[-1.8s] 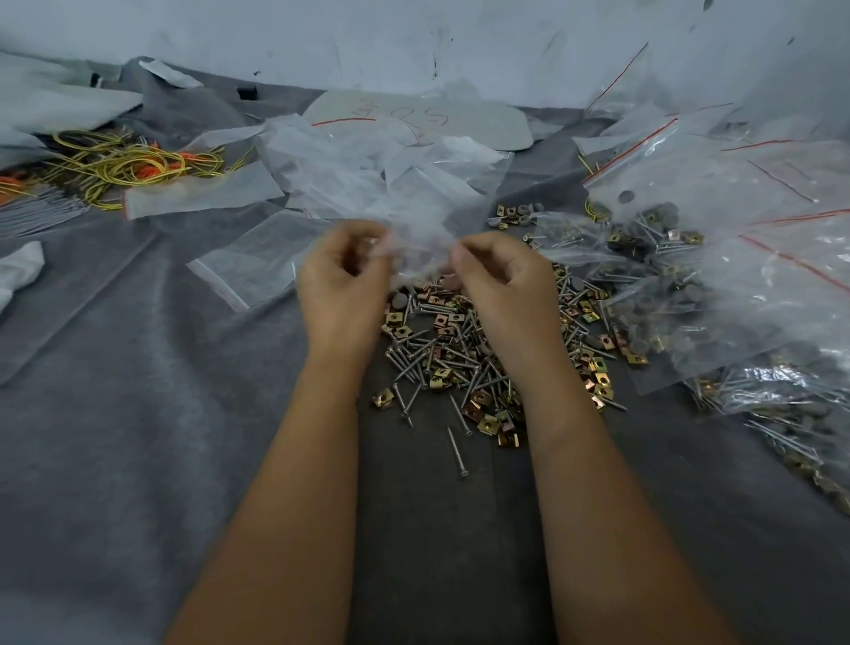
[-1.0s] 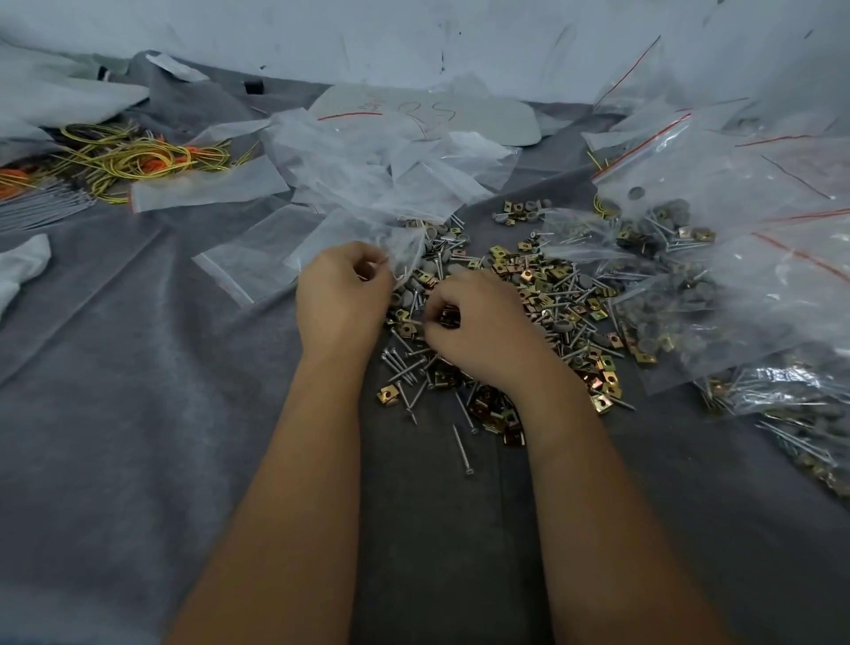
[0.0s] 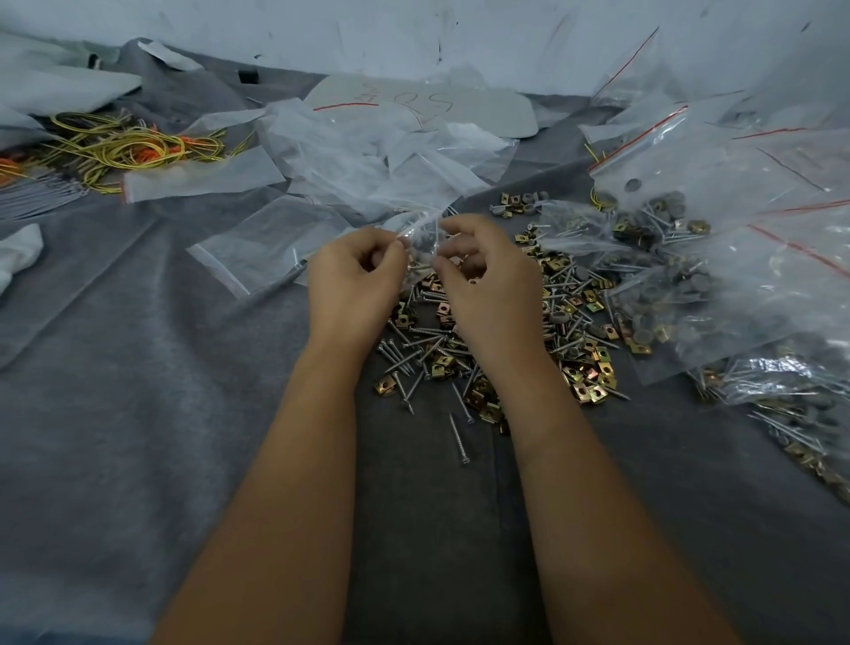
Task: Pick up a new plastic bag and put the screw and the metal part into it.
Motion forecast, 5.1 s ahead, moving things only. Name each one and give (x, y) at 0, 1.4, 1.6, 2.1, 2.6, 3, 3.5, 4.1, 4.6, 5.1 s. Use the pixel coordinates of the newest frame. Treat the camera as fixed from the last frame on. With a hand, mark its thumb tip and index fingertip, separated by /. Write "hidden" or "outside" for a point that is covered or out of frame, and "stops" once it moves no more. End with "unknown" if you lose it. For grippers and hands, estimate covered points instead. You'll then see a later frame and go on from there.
small clear zip bag: (405, 239) (408, 258) (412, 256) (415, 253) (409, 243) (408, 244) (410, 247) (411, 247) (393, 237) (406, 246)
left hand: (398, 241)/(418, 243) (402, 252)/(411, 236) (408, 253)/(418, 240) (402, 253)/(418, 238) (390, 246)/(409, 236) (388, 248)/(407, 239) (391, 247)/(408, 239) (396, 248)/(413, 238) (369, 235)/(385, 216) (383, 247)/(402, 234)
right hand: (437, 254)/(437, 224) (420, 304)/(439, 284) (426, 302)/(438, 288) (447, 253)/(445, 252) (466, 264)/(446, 247) (427, 299)/(429, 293) (449, 259)/(449, 261) (432, 249)/(429, 232) (415, 305)/(418, 278) (416, 304)/(415, 297)

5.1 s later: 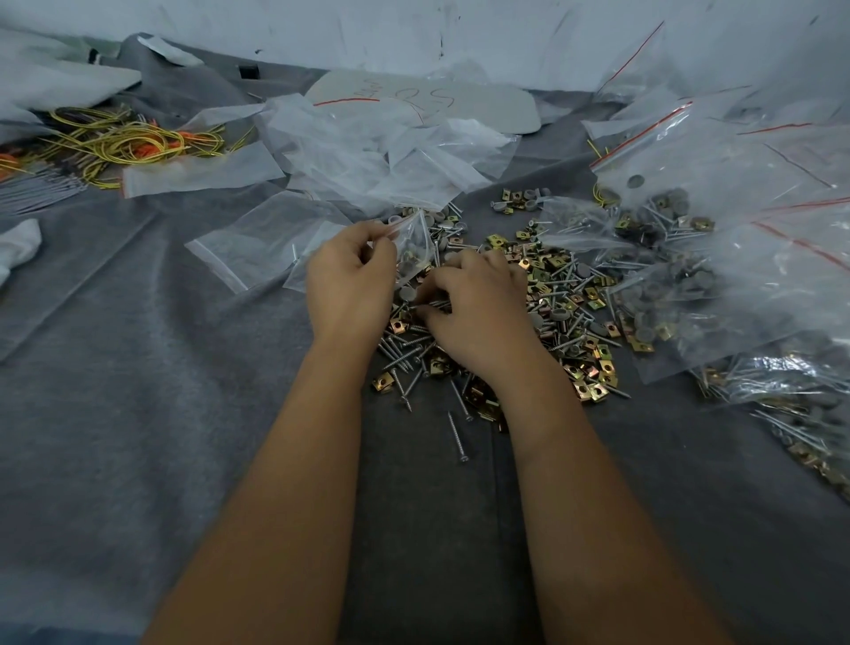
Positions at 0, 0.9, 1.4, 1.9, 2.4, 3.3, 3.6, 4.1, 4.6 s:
silver screw: hidden hidden hidden (428, 298) (452, 254) hidden hidden hidden hidden
left hand: (382, 243)/(402, 229) (387, 244)/(408, 234) (385, 241)/(406, 228) (382, 237)/(402, 221) (384, 239)/(404, 225) (374, 228)/(391, 210) (385, 236)/(402, 221) (388, 240)/(408, 224) (398, 239)/(419, 228)
right hand: (415, 301)/(415, 294) (439, 253)/(430, 247) (457, 246)/(455, 195) (414, 295)/(437, 290) (449, 248)/(446, 251) (424, 299)/(426, 288) (430, 292)/(437, 286) (437, 259)/(436, 263) (444, 239)/(433, 229)

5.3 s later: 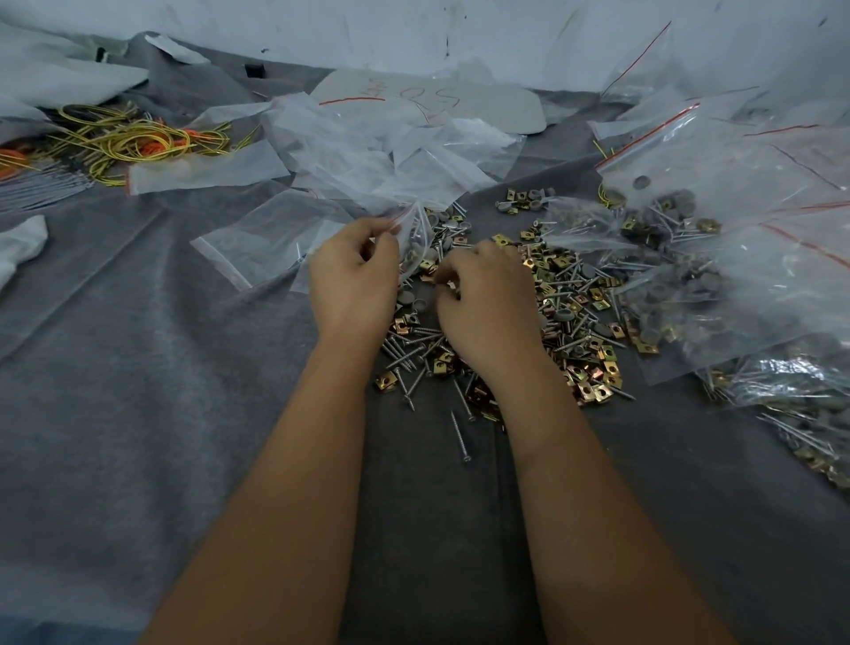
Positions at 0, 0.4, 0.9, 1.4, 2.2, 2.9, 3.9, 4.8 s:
small clear zip bag: (408, 237) (418, 241) (349, 224) (380, 233) (422, 249) (342, 236) (396, 240) (402, 239)
small bunch of silver screws: hidden (400, 357) (395, 346) (408, 315) (444, 236) hidden hidden hidden
left hand: (384, 238)/(401, 222) (402, 240)/(425, 229) (330, 226)/(343, 205) (361, 231)/(378, 214) (406, 244)/(429, 234) (320, 227)/(333, 207) (374, 236)/(393, 219) (382, 240)/(399, 225)
right hand: (438, 278)/(436, 271) (431, 249)/(435, 230) (391, 324)/(380, 319) (406, 314)/(395, 312) (450, 232)/(447, 222) (398, 296)/(383, 278) (434, 251)/(431, 238) (426, 267)/(430, 267)

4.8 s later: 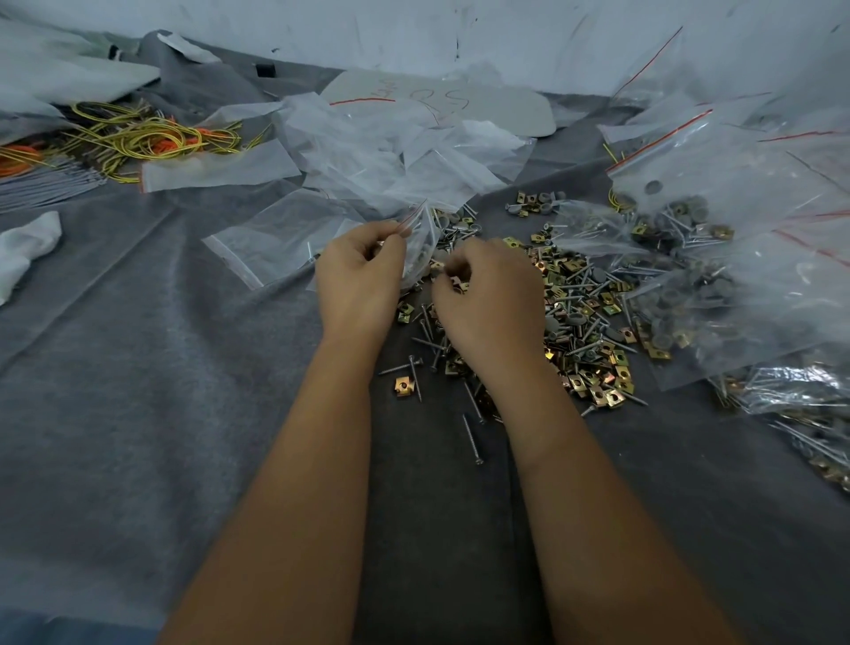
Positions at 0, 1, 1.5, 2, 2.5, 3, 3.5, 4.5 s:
small clear zip bag: (414, 241) (386, 234) (397, 235) (425, 250) (333, 219) (397, 237) (424, 243) (381, 233)
left hand: (394, 241)/(411, 226) (359, 226)/(377, 208) (373, 231)/(389, 216) (409, 243)/(427, 225) (304, 216)/(315, 194) (369, 228)/(387, 215) (407, 242)/(424, 226) (356, 230)/(376, 214)
right hand: (439, 268)/(442, 269) (419, 293)/(403, 278) (419, 296)/(415, 290) (446, 249)/(443, 232) (387, 303)/(376, 273) (418, 297)/(406, 294) (434, 255)/(440, 252) (413, 297)/(394, 288)

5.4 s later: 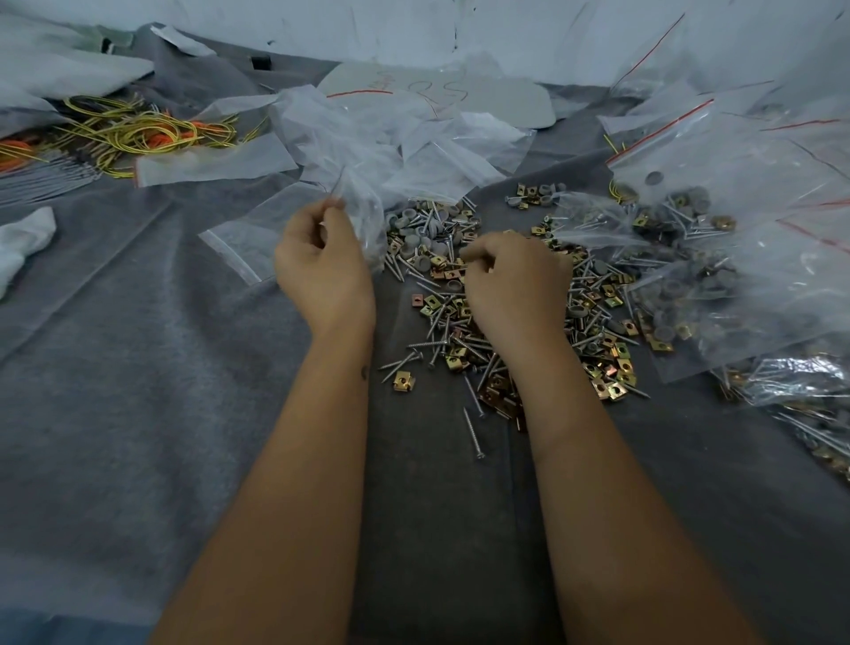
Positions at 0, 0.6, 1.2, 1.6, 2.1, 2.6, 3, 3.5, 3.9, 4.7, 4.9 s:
small clear zip bag: (359, 221) (414, 235) (418, 236) (425, 240) (386, 223) (407, 230) (413, 234) (399, 229) (409, 233) (423, 241) (411, 238)
left hand: (329, 218)/(345, 199) (391, 229)/(408, 221) (393, 231)/(407, 223) (405, 235)/(420, 220) (361, 222)/(376, 206) (379, 225)/(397, 212) (386, 228)/(403, 216) (377, 221)/(393, 209) (388, 227)/(405, 221) (408, 242)/(429, 231) (391, 236)/(410, 234)
right hand: (478, 251)/(454, 245) (471, 275)/(450, 278) (463, 269)/(464, 275) (445, 232)/(445, 231) (415, 283)/(404, 253) (465, 230)/(451, 204) (436, 240)/(428, 200) (404, 297)/(420, 287) (405, 309)/(414, 309) (448, 243)/(449, 231) (427, 277)/(428, 281)

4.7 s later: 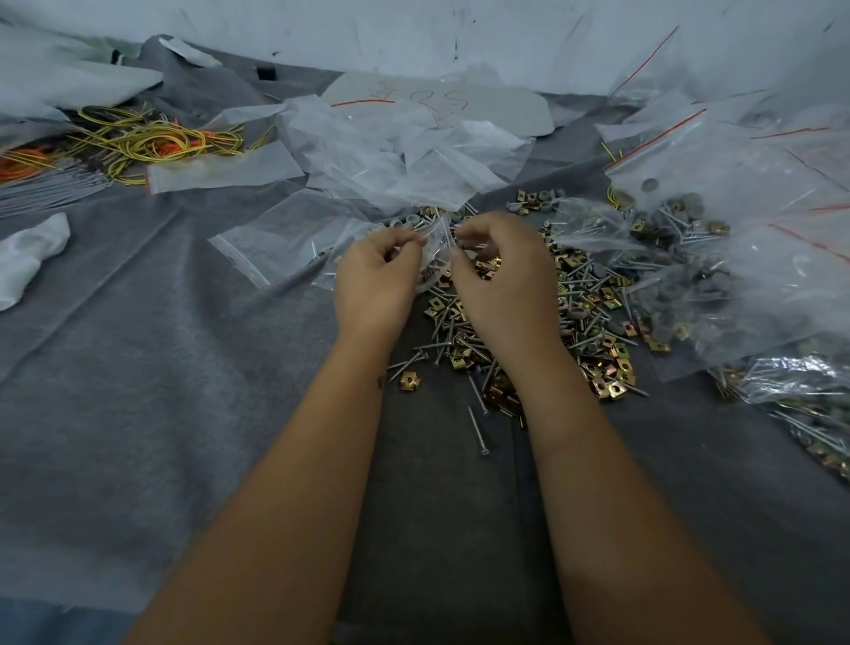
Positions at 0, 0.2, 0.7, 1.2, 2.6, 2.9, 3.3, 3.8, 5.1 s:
small clear zip bag: (428, 246) (416, 243) (408, 242) (410, 244) (432, 247) (432, 248) (422, 245) (424, 246) (429, 246)
silver screw: hidden hidden hidden hidden hidden hidden hidden (450, 300) (465, 288)
left hand: (413, 246)/(433, 236) (396, 241)/(415, 239) (388, 237)/(407, 243) (392, 238)/(410, 245) (414, 244)/(434, 237) (410, 243)/(430, 234) (399, 240)/(421, 237) (404, 238)/(421, 237) (410, 239)/(430, 234)
right hand: (452, 248)/(453, 236) (432, 281)/(432, 284) (418, 308)/(403, 286) (420, 312)/(430, 302) (453, 243)/(461, 231) (460, 238)/(458, 229) (459, 273)/(467, 269) (450, 285)/(445, 280) (480, 298)/(455, 275)

